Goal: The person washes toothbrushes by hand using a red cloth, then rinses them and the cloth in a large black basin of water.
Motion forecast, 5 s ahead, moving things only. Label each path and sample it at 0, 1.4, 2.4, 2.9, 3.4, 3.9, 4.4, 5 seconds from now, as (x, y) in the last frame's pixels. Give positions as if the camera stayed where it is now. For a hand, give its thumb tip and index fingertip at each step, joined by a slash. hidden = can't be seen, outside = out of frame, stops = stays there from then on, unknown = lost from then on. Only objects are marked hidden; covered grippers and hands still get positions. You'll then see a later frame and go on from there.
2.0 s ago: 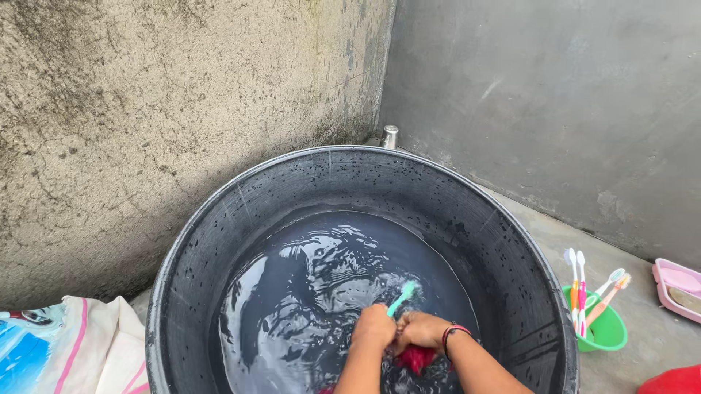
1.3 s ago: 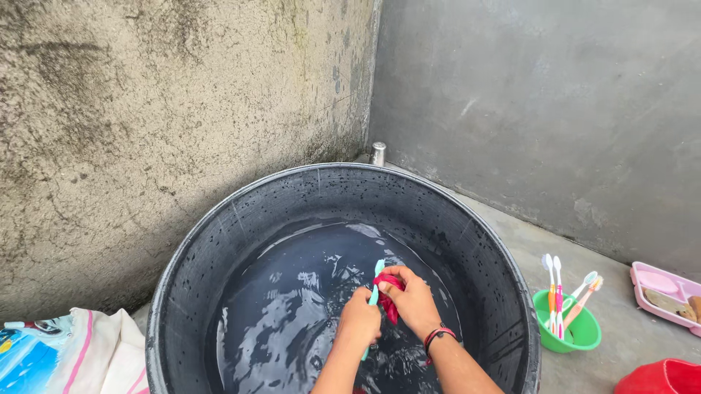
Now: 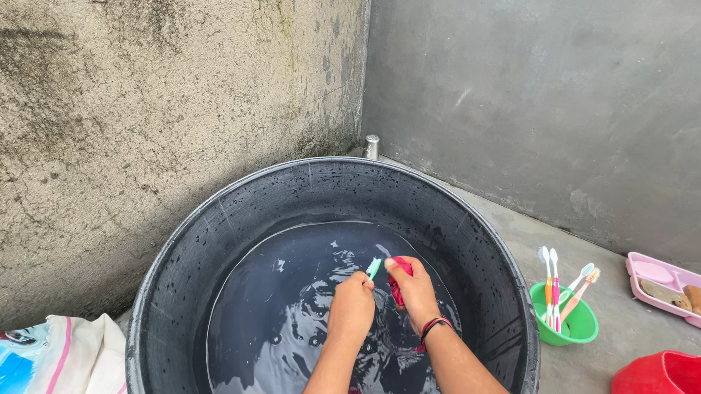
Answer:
red cloth: (399, 276) (396, 270) (383, 267) (380, 268) (376, 266) (383, 268) (378, 285) (385, 267)
left hand: (368, 280)/(368, 285) (363, 275)/(366, 284) (362, 271)/(367, 268) (364, 272)/(368, 267) (365, 275)/(365, 278) (367, 279)/(372, 281) (361, 278)/(366, 275) (361, 280)/(362, 284)
right hand: (388, 266)/(391, 265) (390, 257)/(389, 279) (377, 266)/(375, 256) (375, 269)/(372, 260) (369, 269)/(369, 260) (380, 269)/(378, 253) (375, 272)/(369, 271) (378, 270)/(379, 255)

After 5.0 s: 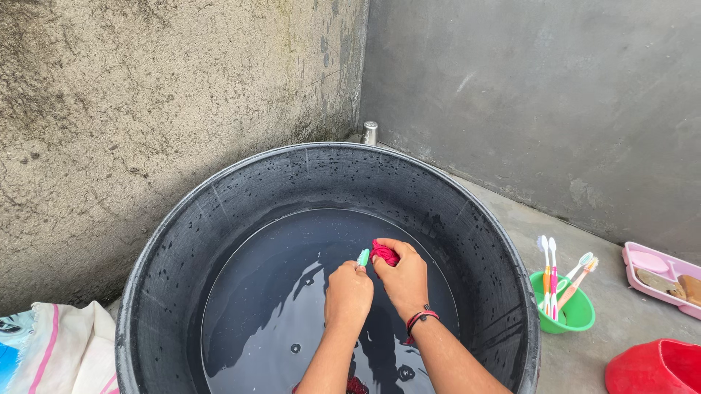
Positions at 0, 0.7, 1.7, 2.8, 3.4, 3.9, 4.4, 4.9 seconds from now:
red cloth: (384, 255) (374, 260) (374, 262) (381, 261) (387, 258) (391, 254) (372, 262) (381, 259)
left hand: (359, 267)/(360, 271) (357, 265)/(362, 274) (359, 266)/(364, 277) (364, 266)/(369, 276) (367, 269)/(373, 282) (369, 268)/(375, 274) (358, 266)/(360, 278) (364, 271)/(371, 281)
right hand: (377, 257)/(379, 243) (366, 261)/(365, 252) (366, 264)/(367, 251) (374, 260)/(372, 251) (382, 257)/(377, 249) (385, 252)/(384, 245) (364, 264)/(360, 256) (376, 257)/(374, 249)

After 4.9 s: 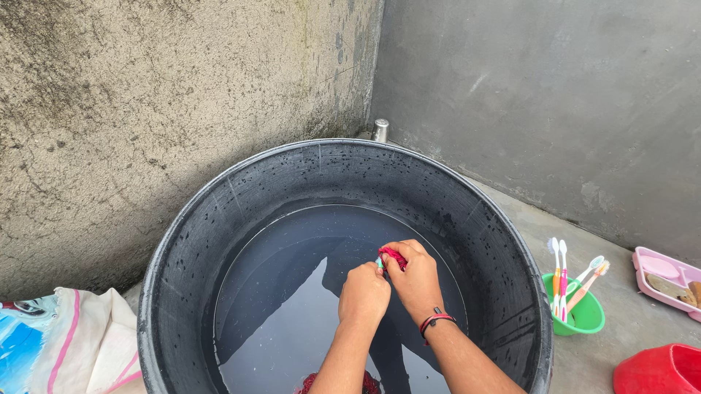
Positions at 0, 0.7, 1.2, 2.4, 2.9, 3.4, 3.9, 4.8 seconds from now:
mint green toothbrush: (379, 265) (381, 265) (372, 265) (372, 257) (376, 255) (367, 251) (389, 263) (361, 280)
red cloth: (393, 257) (396, 257) (387, 262) (391, 262) (399, 254) (385, 264) (406, 255) (378, 272)
left hand: (376, 268)/(382, 279) (378, 271)/(383, 282) (373, 268)/(377, 283) (369, 264)/(366, 267) (373, 259)/(368, 262) (363, 259)/(366, 268) (382, 266)/(384, 273) (341, 248)/(348, 244)
right hand: (388, 255)/(386, 248) (394, 253)/(391, 247) (380, 261)/(379, 256) (383, 260)/(385, 256) (393, 246)/(393, 238) (375, 262)/(374, 254) (401, 250)/(397, 244) (369, 282)/(363, 267)

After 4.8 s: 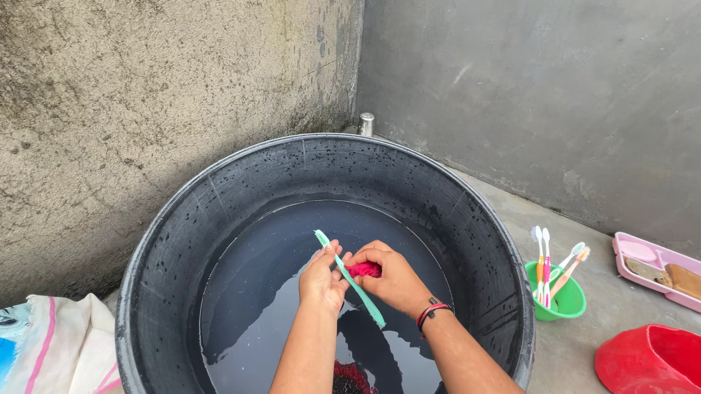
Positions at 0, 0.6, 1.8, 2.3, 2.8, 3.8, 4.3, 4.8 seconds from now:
mint green toothbrush: (349, 278) (360, 285) (339, 279) (334, 277) (356, 284) (352, 286) (342, 281) (362, 288)
red cloth: (365, 269) (367, 263) (357, 285) (364, 291) (367, 267) (365, 273) (367, 294) (370, 262)
left hand: (328, 247)/(335, 243) (341, 244)/(348, 243) (317, 249)/(322, 244) (310, 247)/(316, 242) (338, 247)/(344, 246) (334, 247)/(341, 246) (324, 247)/(329, 245) (351, 246)/(354, 249)
right hand: (356, 280)/(349, 265) (357, 275)/(353, 259) (349, 299)/(343, 290) (356, 306)/(353, 299) (357, 277)/(353, 265) (351, 280)/(354, 273) (352, 295)/(355, 292) (356, 266)/(357, 261)

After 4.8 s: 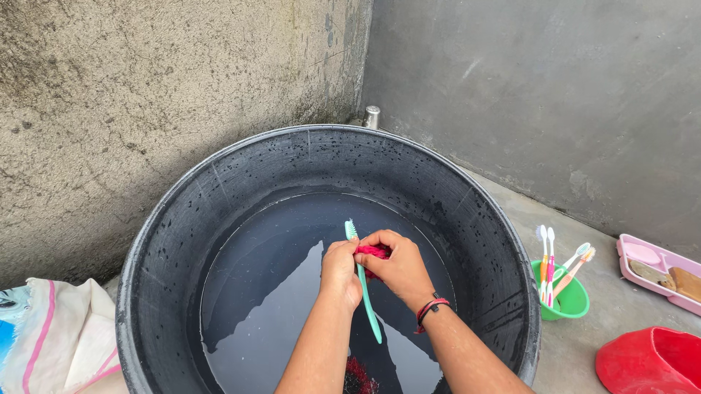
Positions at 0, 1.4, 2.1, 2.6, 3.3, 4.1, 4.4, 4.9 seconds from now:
mint green toothbrush: (363, 280) (323, 263) (368, 279) (350, 271) (364, 282) (332, 271) (314, 261) (319, 263)
red cloth: (372, 254) (374, 288) (368, 255) (366, 263) (370, 263) (362, 295) (363, 299) (358, 288)
left hand: (353, 238)/(356, 241) (296, 228)/(297, 219) (336, 227)/(353, 230) (318, 229)/(336, 230) (349, 223)/(359, 223) (308, 220)/(312, 221) (279, 218)/(291, 217) (276, 217)/(297, 212)
right hand: (358, 257)/(360, 252) (362, 282)/(362, 283) (355, 265)/(355, 252) (351, 271)/(351, 259) (357, 255)/(353, 243) (348, 286)/(339, 292) (348, 290)/(339, 296) (346, 291)/(337, 291)

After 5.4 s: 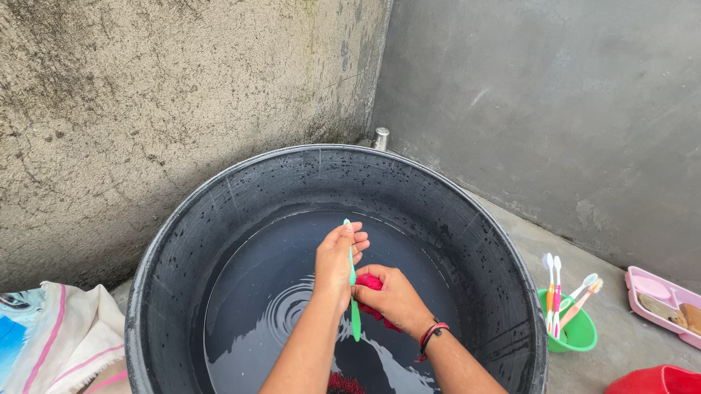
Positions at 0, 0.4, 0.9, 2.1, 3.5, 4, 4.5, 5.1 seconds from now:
mint green toothbrush: (353, 279) (344, 267) (344, 268) (348, 273) (351, 256) (356, 269) (369, 290) (359, 302)
red cloth: (371, 291) (378, 287) (404, 274) (399, 265) (371, 268) (371, 279) stops
left hand: (348, 228)/(360, 226) (337, 245)/(349, 245) (337, 243)/(349, 246) (344, 248)/(354, 250) (355, 254)/(362, 260) (339, 246)/(343, 250) (356, 248)/(366, 248) (370, 252)/(370, 268)
right hand: (353, 290)/(352, 290) (365, 263)/(360, 267) (398, 243)/(395, 268) (384, 251)/(388, 273) (359, 276)/(363, 258) (362, 289)/(362, 271) (361, 283)/(362, 273) (362, 278)/(362, 286)

